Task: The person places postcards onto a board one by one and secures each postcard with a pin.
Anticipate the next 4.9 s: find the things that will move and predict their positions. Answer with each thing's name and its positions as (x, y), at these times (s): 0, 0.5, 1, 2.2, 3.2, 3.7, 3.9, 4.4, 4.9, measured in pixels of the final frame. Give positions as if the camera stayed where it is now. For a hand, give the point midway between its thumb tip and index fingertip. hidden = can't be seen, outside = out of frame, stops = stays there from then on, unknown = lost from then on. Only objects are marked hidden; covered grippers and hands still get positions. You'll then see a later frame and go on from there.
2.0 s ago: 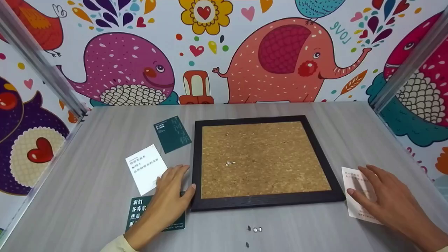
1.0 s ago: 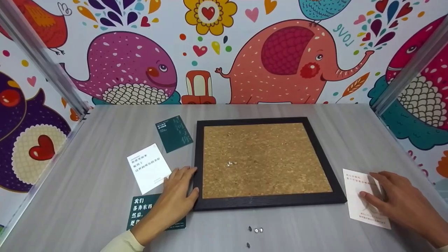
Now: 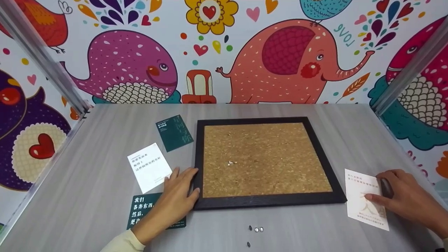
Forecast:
white postcard with gold characters: (365, 199) (370, 202) (369, 192) (350, 179) (329, 172) (322, 168) (319, 168) (312, 164) (306, 162)
right hand: (371, 192) (381, 186) (384, 177) (369, 166) (345, 159) (337, 155) (334, 155) (327, 151) (320, 148)

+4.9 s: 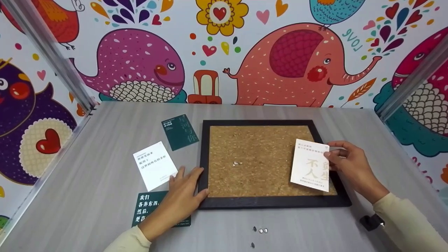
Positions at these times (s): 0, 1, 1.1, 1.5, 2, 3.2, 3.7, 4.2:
white postcard with gold characters: (311, 165) (297, 159) (295, 158) (288, 156) (285, 152) (268, 147) (259, 147) (253, 146)
right hand: (325, 152) (311, 146) (310, 145) (303, 143) (299, 140) (280, 134) (272, 134) (267, 133)

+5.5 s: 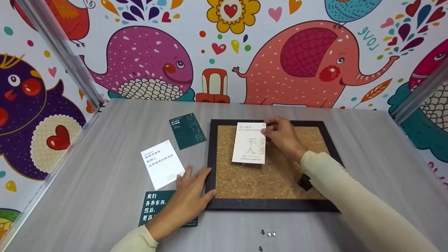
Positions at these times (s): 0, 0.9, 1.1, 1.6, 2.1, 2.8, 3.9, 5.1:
white postcard with gold characters: (250, 143) (241, 144) (239, 144) stops
right hand: (263, 130) (253, 130) (251, 131) (248, 131) (247, 131) (245, 136) stops

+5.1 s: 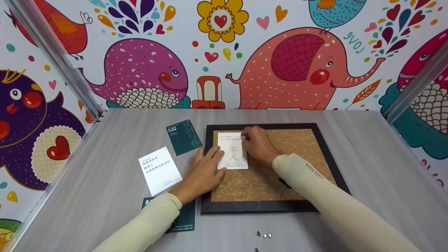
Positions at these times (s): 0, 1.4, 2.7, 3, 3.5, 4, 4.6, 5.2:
silver thumbtack: (258, 233) (258, 233) (258, 234) (257, 234) (250, 207) (250, 185) (256, 162) (254, 149)
right hand: (242, 142) (254, 186) (254, 241) (254, 241) (250, 211) (250, 188) (256, 164) (255, 152)

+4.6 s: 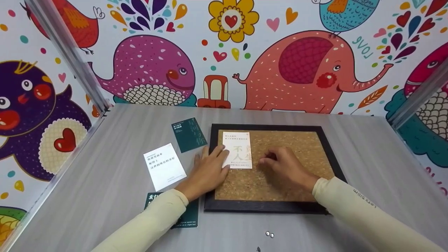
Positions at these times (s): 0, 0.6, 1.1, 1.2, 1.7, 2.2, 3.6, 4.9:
silver thumbtack: (260, 162) (258, 150) (255, 141) (253, 139) (250, 134) (247, 134) hidden hidden
right hand: (260, 164) (259, 152) (256, 143) (255, 142) (250, 139) stops

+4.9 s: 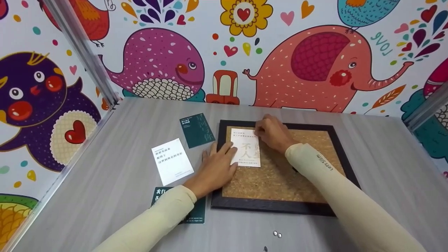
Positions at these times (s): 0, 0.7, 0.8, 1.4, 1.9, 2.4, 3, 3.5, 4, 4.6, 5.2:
dark green postcard with large white text: (178, 205) (178, 205) (178, 205) (178, 205) (178, 205) (177, 205) (173, 199) (180, 194) (188, 177) (206, 171) (215, 171)
left hand: (237, 158) (232, 157) (226, 158) (194, 190) (183, 202) (171, 206) (164, 194) (164, 185) (172, 167) (191, 163) (201, 162)

